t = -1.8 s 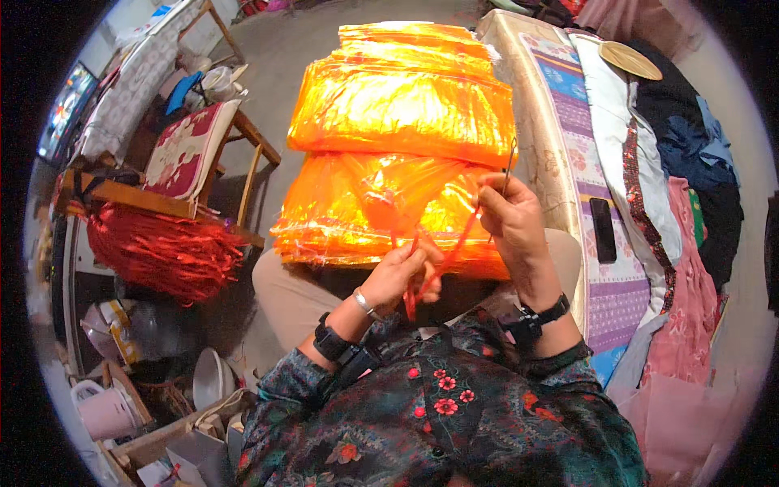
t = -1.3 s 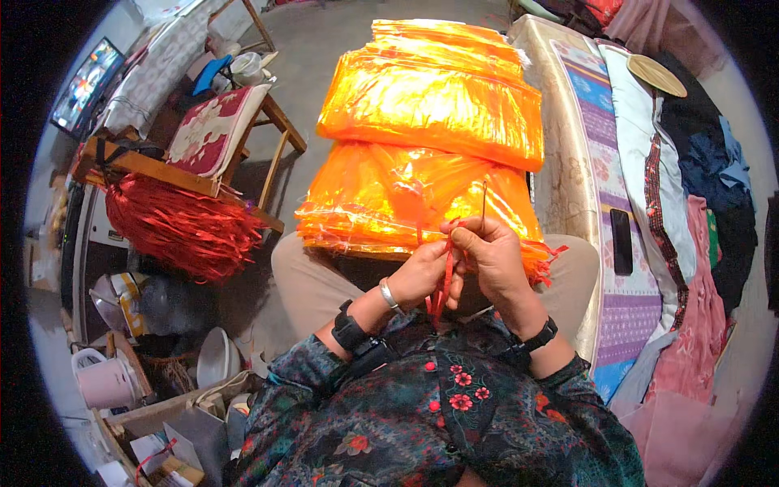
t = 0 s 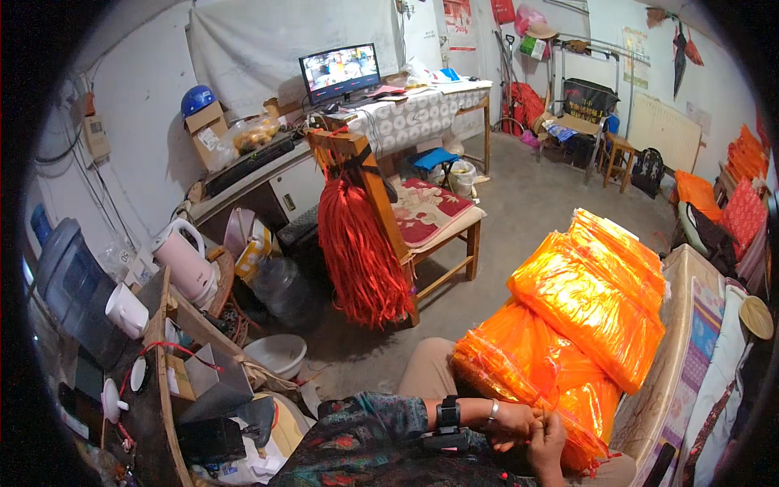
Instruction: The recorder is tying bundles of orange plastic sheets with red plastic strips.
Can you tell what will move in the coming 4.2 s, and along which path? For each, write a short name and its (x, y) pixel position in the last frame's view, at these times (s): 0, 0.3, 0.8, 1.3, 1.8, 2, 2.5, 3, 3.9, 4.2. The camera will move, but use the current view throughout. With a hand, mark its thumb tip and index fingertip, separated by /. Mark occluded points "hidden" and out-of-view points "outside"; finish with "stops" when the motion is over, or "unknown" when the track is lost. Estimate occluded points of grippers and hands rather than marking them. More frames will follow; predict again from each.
long metal needle: (544, 410) (550, 409) (563, 401) (565, 396) (574, 402) (579, 391) (590, 365) (598, 342) stops
red plastic strip: (536, 424) (523, 447) (521, 446) (520, 442) (523, 442) (522, 448) (570, 405) (596, 382) (587, 382) (587, 380)
left hand: (530, 433)/(519, 442) (529, 429)/(529, 431) (550, 416)/(554, 406) (541, 408)/(540, 407) (548, 413)/(542, 410) (552, 416)/(549, 421) (534, 343)/(534, 351) (532, 344)/(530, 347) (560, 358)/(559, 356) (567, 353)/(564, 352)
right hand: (537, 422)/(540, 424) (540, 417)/(545, 423) (562, 416)/(551, 414) (549, 406)/(547, 412) (557, 408)/(556, 416) (557, 416)/(558, 422) (629, 370)/(634, 369) (590, 356)/(591, 365) (587, 356)/(587, 361) (590, 350)/(590, 358)

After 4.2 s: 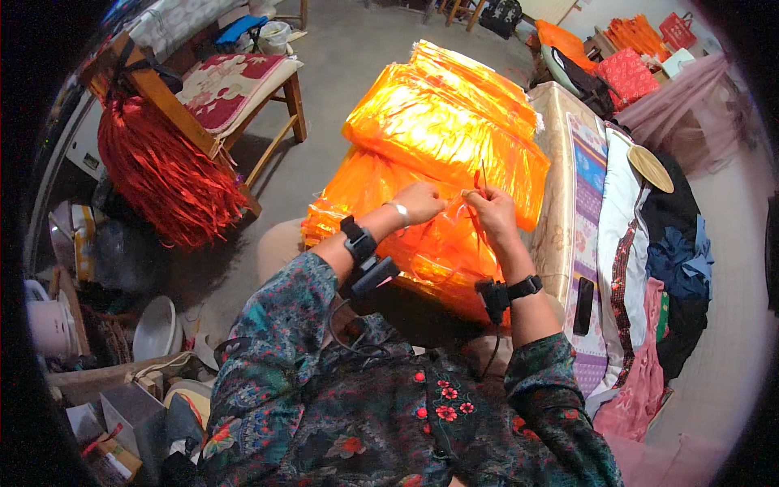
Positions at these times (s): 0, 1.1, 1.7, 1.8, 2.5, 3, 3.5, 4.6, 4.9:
long metal needle: (483, 177) (462, 179) hidden hidden hidden (477, 273) (398, 272) (405, 285) (415, 281)
red plastic strip: (476, 225) (457, 202) hidden hidden hidden hidden hidden hidden hidden
red plastic strip: hidden hidden hidden hidden hidden (172, 190) (268, 229) (286, 254) (275, 259)
orange plastic sheet: (436, 226) (423, 215) (426, 233) (428, 231) (419, 226) stops
left hand: (441, 198)/(437, 198) (416, 199)/(392, 181) (322, 206)/(325, 203) (327, 224)/(329, 226) (178, 173)/(178, 167) (172, 189)/(171, 188) (349, 247)/(351, 249) (405, 211)/(411, 221) (411, 215)/(417, 222)
right hand: (469, 190)/(471, 200) (450, 204)/(461, 197) (531, 299)/(534, 298) (518, 306)/(518, 304) (506, 279)/(500, 277) (482, 266)/(474, 265) (400, 272)/(392, 278) (402, 330)/(399, 332) (426, 289)/(416, 297)

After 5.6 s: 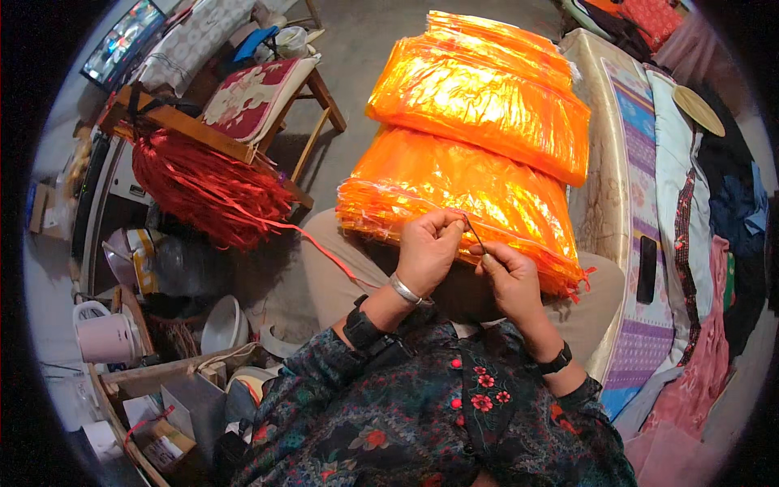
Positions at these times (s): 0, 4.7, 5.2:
red plastic strip: (329, 256) (383, 252) (385, 250)

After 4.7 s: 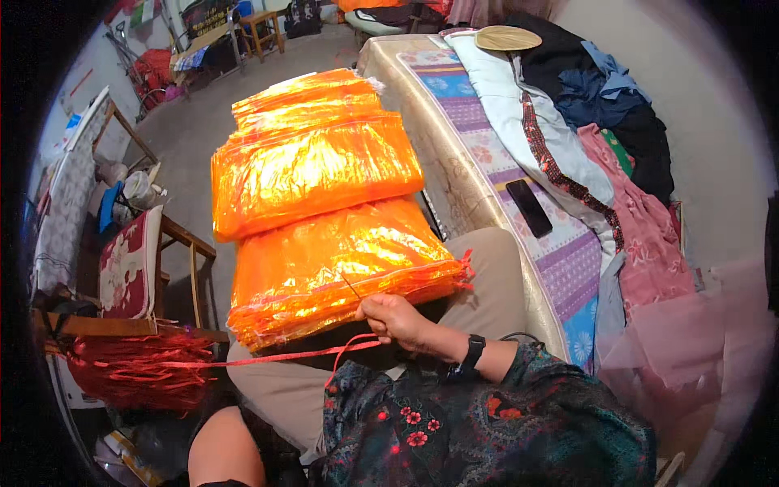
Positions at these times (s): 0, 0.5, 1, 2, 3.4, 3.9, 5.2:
long metal needle: (352, 289) (348, 285) (360, 282) hidden (429, 249) (422, 239) (385, 233)
red plastic strip: (292, 356) (292, 353) (288, 346) (474, 259) (472, 233) (472, 236) (460, 271)
orange plastic sheet: (316, 173) (316, 173) (316, 173) (308, 161) (335, 265) (347, 259) (323, 260)
right hand: (365, 301)/(362, 317) (361, 302)/(359, 317) (371, 300)/(360, 309) (521, 205)/(517, 197) (446, 264)/(445, 256) (432, 255)/(436, 252) (415, 239)/(398, 233)

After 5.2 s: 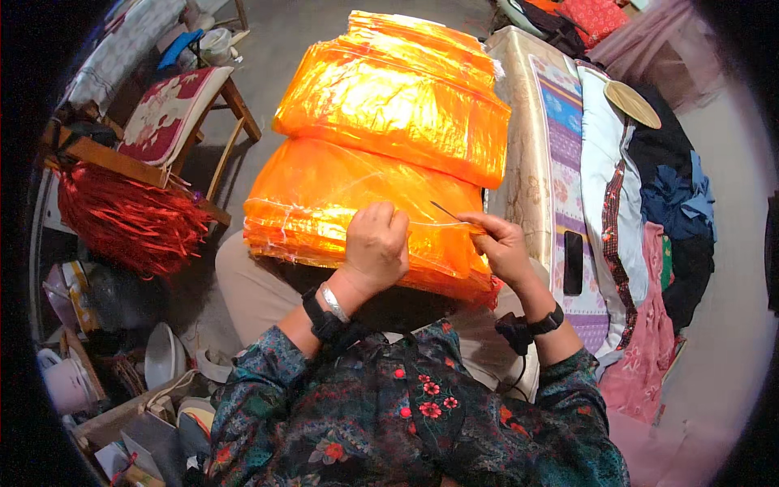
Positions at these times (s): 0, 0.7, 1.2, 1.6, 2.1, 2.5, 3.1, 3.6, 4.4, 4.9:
long metal needle: (448, 213) (394, 179) (363, 187) (350, 182) (350, 187) (352, 185) (349, 160) (349, 190) (351, 157) hidden
orange plastic sheet: (377, 205) (359, 191) (333, 186) (338, 188) (334, 188) (338, 183) (343, 178) (345, 190) (353, 185) (345, 181)
left hand: (392, 232)/(394, 230) (351, 203)/(354, 192) (351, 208)/(358, 188) (303, 197)/(300, 196) (301, 195)/(297, 196) (304, 191)/(302, 194) (319, 195)/(316, 187) (319, 196)/(324, 192) (325, 195)/(323, 190) (343, 185)/(350, 174)
right hand: (472, 235)/(460, 220) (433, 203)/(411, 188) (386, 195)/(362, 181) (388, 189)/(368, 180) (384, 193)/(365, 185) (382, 193)/(365, 184) (379, 174)/(358, 164) (370, 196)/(350, 187) (386, 156)/(364, 154) (370, 181)/(350, 175)

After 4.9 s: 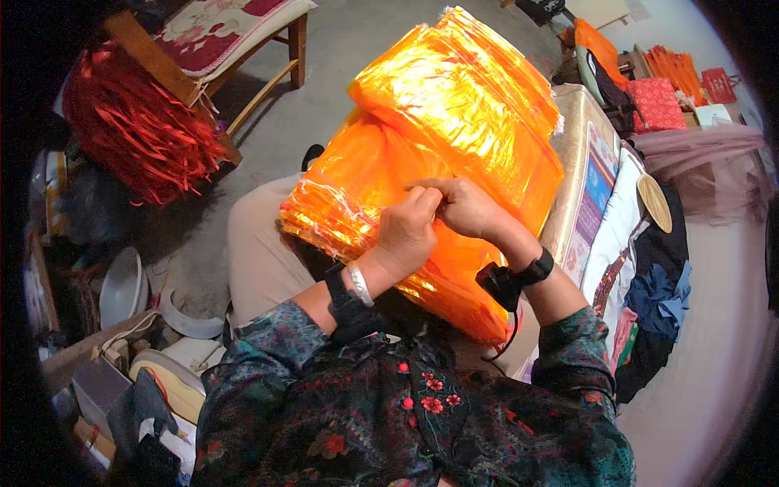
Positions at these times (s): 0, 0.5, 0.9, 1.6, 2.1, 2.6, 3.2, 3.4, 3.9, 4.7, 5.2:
long metal needle: hidden hidden hidden hidden hidden hidden (447, 269) (419, 295) hidden hidden hidden
red plastic strip: hidden hidden hidden hidden hidden hidden hidden (502, 291) (513, 338) (501, 350) (460, 262)
orange plastic sheet: (420, 195) (431, 201) (447, 206) (447, 202) (438, 185) (444, 211) (435, 229) (409, 208) (448, 218) (453, 225) (505, 257)
left hand: (421, 201)/(433, 194) (405, 206)/(402, 189) (432, 183)/(436, 177) (428, 208)/(421, 210) (430, 178)/(433, 180) (446, 204)/(452, 199) (443, 199)/(441, 195) (392, 178)/(386, 181) (461, 174)/(449, 177) (445, 214)/(450, 210) (524, 262)/(500, 275)
right hand: (442, 204)/(422, 187) (470, 179)/(457, 173) (454, 186)/(438, 174) (481, 180)/(472, 179) (474, 177)/(465, 174) (495, 181)/(478, 165) (443, 244)/(443, 251) (424, 317)/(422, 330) (417, 279)/(411, 280) (563, 354)/(553, 352) (576, 326)/(573, 326)

